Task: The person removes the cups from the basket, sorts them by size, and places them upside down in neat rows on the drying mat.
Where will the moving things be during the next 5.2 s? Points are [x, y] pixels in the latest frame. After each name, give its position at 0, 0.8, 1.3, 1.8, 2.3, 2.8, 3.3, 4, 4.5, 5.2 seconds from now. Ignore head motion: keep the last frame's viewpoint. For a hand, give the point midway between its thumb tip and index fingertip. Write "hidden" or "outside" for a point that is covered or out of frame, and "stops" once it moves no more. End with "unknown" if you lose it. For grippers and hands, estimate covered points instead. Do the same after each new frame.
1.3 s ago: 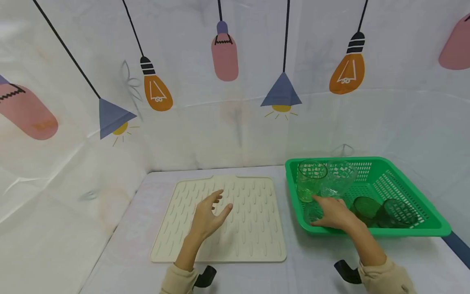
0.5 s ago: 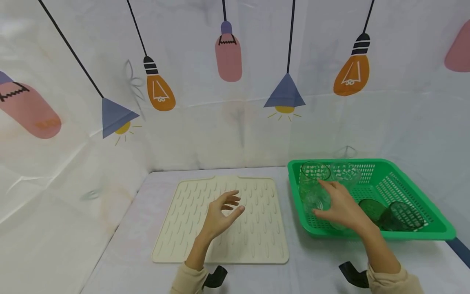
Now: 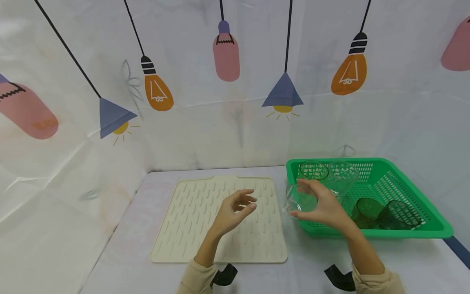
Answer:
small clear glass: [300, 201] [278, 205] [275, 204] [275, 204] [278, 206] [278, 205] [276, 199] [273, 196] [267, 196] [255, 191]
left hand: [255, 201] [271, 203] [265, 202] [262, 200] [271, 199] [267, 198] [263, 194] [228, 227] [191, 241] [167, 257]
right hand: [297, 199] [274, 205] [270, 205] [275, 209] [275, 210] [278, 207] [281, 198] [278, 194] [272, 194] [257, 190]

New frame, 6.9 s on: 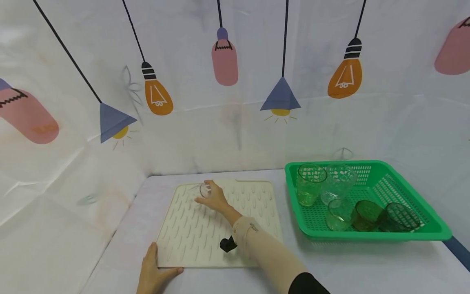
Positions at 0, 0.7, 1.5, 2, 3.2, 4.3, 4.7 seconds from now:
right hand: [198, 191] [191, 190] [194, 194] [201, 196] [239, 209] [281, 211] [301, 211]

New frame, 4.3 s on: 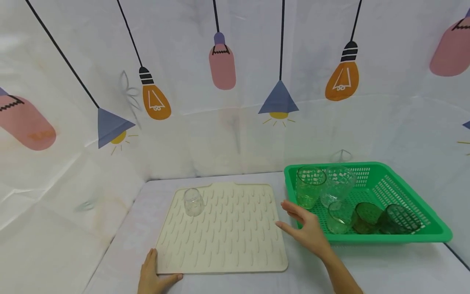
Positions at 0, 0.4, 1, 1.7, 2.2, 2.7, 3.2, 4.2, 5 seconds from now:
small pale green glass: [339, 218] [339, 218] [339, 218] [339, 218] [336, 217] [333, 217] [329, 218] [324, 210] [311, 204]
left hand: [165, 268] [165, 267] [166, 267] [165, 267] [166, 267] [165, 267] [165, 267] [165, 268] [184, 240]
right hand: [281, 214] [301, 214] [321, 211] [329, 212] [329, 214] [324, 218] [325, 219] [322, 210] [311, 205]

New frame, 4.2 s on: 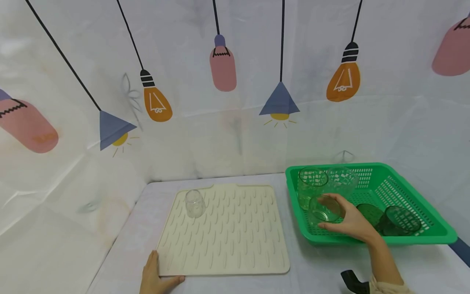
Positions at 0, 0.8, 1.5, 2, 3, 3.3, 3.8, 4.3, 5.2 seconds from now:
small pale green glass: [325, 212] [313, 206] [291, 210] [279, 215] [267, 223] [270, 224] [272, 222] stops
left hand: [167, 269] [186, 242] [225, 224] [252, 216] [271, 219] [273, 221] [264, 220] [261, 220] [230, 245]
right hand: [324, 212] [313, 206] [291, 212] [277, 218] [266, 224] [265, 226] [275, 223] [277, 220] [280, 219]

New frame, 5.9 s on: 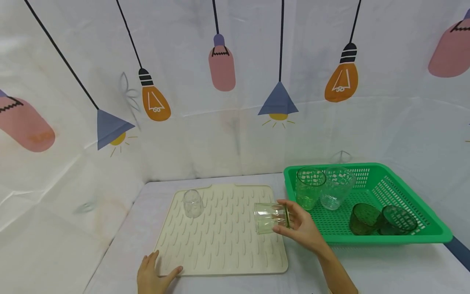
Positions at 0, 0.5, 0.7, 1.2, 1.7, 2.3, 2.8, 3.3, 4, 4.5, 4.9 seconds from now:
small pale green glass: [271, 218] [269, 217] [265, 215] [253, 209] [239, 202] [229, 201] [222, 199] stops
left hand: [168, 265] [161, 272] stops
right hand: [277, 217] [274, 216] [270, 214] [256, 208] [239, 201] [228, 200] [220, 197] [215, 196] [218, 196] [226, 202] [229, 204]

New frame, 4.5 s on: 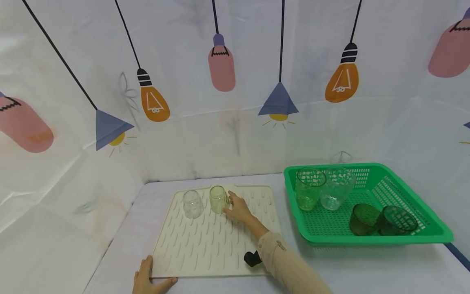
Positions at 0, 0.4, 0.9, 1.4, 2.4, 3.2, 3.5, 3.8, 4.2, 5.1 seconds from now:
dark olive green glass: [364, 220] [364, 220] [364, 220] [364, 220] [364, 220] [364, 220] [364, 220] [364, 220] [360, 220] [354, 220]
right hand: [225, 202] [229, 204] [235, 206] [250, 208] [292, 214] [333, 209] [342, 208] [350, 207] [353, 209] [351, 219]

